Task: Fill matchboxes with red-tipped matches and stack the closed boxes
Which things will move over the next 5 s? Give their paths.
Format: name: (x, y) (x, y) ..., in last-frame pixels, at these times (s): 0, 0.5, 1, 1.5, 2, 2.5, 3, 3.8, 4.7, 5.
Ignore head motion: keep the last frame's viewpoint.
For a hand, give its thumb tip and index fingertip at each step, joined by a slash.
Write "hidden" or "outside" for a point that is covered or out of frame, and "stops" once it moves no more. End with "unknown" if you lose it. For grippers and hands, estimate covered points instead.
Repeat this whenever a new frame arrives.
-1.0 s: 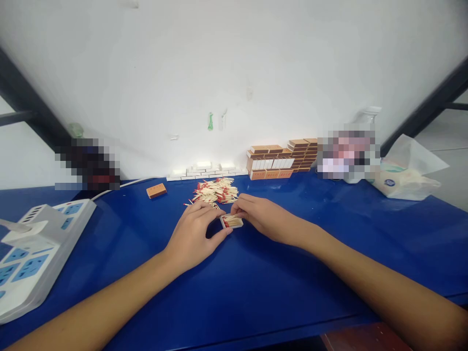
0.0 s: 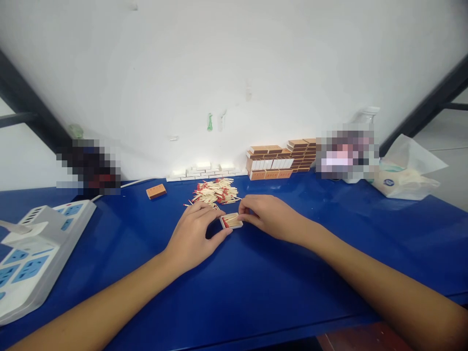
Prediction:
red-tipped match: hidden hidden hidden hidden hidden (231, 204) (231, 207) (231, 210) (231, 220) (231, 220)
right hand: (241, 216)/(244, 218) (239, 215)/(242, 217) (238, 217)/(240, 220) (236, 219)/(236, 222) (235, 215)/(236, 218) (234, 203)/(235, 204) (233, 206)/(237, 208) (234, 208)/(239, 212) (236, 217)/(239, 221) (236, 216)/(239, 221)

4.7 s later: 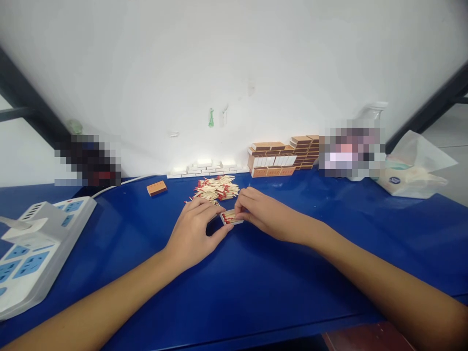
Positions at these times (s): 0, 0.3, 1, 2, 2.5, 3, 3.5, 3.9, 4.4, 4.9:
red-tipped match: hidden hidden hidden hidden hidden hidden hidden (232, 188) (235, 186) (235, 198)
right hand: (237, 215)/(240, 219) (237, 213)/(240, 218) (234, 214)/(236, 218) (235, 216)/(235, 219) (241, 196)/(243, 194) (236, 215)/(237, 217) (232, 193)/(230, 186) (232, 191)/(233, 191) (238, 187)/(240, 190) (237, 200)/(239, 203)

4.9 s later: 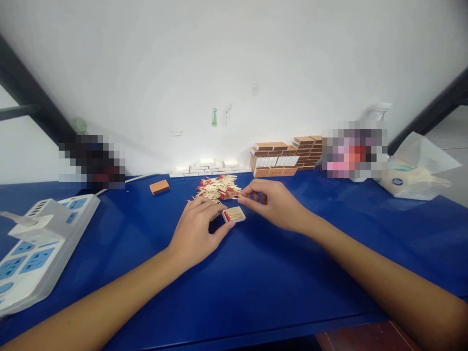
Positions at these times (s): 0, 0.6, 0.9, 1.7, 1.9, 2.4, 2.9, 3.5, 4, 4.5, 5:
red-tipped match: (238, 197) (234, 207) (233, 211) hidden hidden hidden hidden hidden hidden hidden hidden
right hand: (240, 199)/(242, 202) (235, 208)/(238, 210) (238, 212)/(234, 212) (237, 211)/(235, 213) (236, 214)/(233, 217) (239, 210)/(232, 213) (237, 212)/(232, 216) (238, 219)/(236, 222) (243, 216)/(239, 220) (245, 215)/(250, 218) (241, 216)/(244, 219)

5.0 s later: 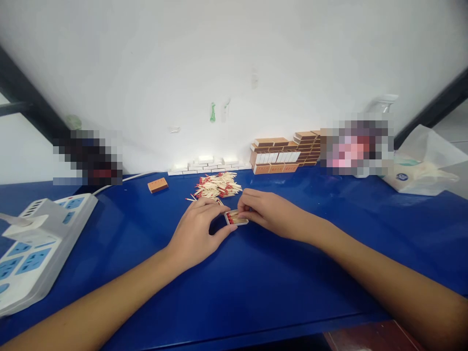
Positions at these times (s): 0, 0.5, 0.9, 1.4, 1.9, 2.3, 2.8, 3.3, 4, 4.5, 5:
orange-brown matchbox: (157, 185) (157, 185) (157, 185) (157, 185) (157, 185) (157, 185) (157, 185) (189, 181) (240, 175) (259, 185) (258, 185)
right hand: (240, 214)/(244, 216) (239, 213)/(242, 217) (238, 212)/(244, 215) (237, 210)/(245, 214) (244, 194)/(251, 199) (259, 166)/(263, 173) (215, 184)/(217, 186) (147, 196)/(150, 194) (235, 179)/(230, 180) (257, 193)/(250, 181) (261, 192)/(254, 182)

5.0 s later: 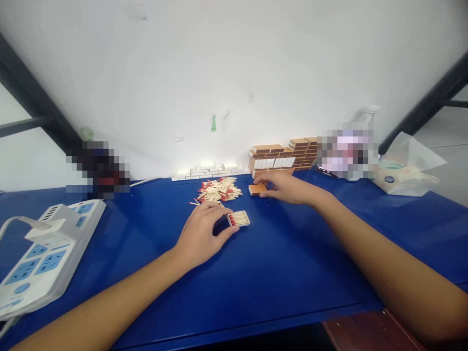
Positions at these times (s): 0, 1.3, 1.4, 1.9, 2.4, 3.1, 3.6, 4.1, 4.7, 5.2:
white matchbox tray: (238, 219) (239, 223) (238, 220) (238, 218) (239, 219) (228, 200) (230, 205) stops
orange-brown matchbox: (257, 189) (169, 199) stops
orange-brown matchbox sleeve: (298, 142) hidden hidden (299, 142) (300, 142) (263, 189) (258, 196) (249, 200) (254, 201) (254, 203)
left hand: (237, 227)/(234, 213) (239, 232)/(236, 217) (239, 230)/(235, 215) (237, 226)/(234, 212) (237, 227)/(235, 212) (226, 208)/(222, 195) (228, 212)/(225, 198) stops
right hand: (260, 195)/(254, 186) (243, 142)/(242, 144) (280, 139)/(279, 141) (291, 144)/(301, 143) (293, 145)/(300, 144) (256, 195)/(262, 185) (262, 202)/(257, 194) (253, 210)/(245, 196) (257, 209)/(254, 198) (237, 188)/(238, 189)

